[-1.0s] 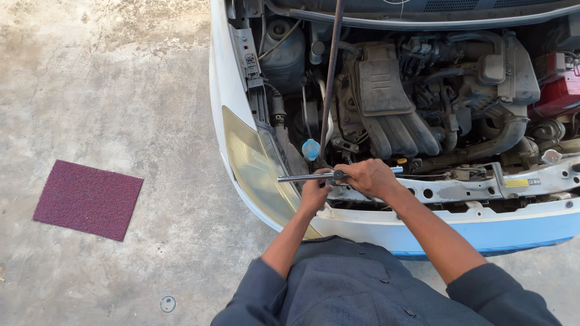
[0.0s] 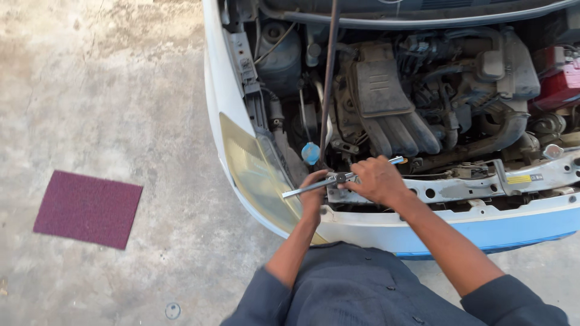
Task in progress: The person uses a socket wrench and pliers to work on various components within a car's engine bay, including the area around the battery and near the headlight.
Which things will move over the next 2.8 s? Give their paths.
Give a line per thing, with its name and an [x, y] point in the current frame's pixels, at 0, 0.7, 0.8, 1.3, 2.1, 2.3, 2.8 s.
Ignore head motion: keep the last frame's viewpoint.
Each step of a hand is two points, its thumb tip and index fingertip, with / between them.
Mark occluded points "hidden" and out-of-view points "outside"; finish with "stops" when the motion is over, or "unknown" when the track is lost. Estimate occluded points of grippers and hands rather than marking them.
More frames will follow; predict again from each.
chrome sliding T-handle socket wrench: [342, 177] [334, 178] [335, 177] [334, 177] [336, 175] [343, 177] [341, 140]
left hand: [322, 183]/[326, 170] [266, 180]/[281, 190] [270, 178]/[282, 189] [278, 175]/[279, 184] [273, 157]/[282, 170] [276, 167]/[285, 179] [241, 201]/[256, 196]
right hand: [341, 187]/[359, 178] [360, 174]/[383, 172] [361, 175]/[385, 173] [363, 177]/[383, 172] [363, 179]/[385, 183] [361, 182]/[377, 170] [330, 152]/[340, 147]

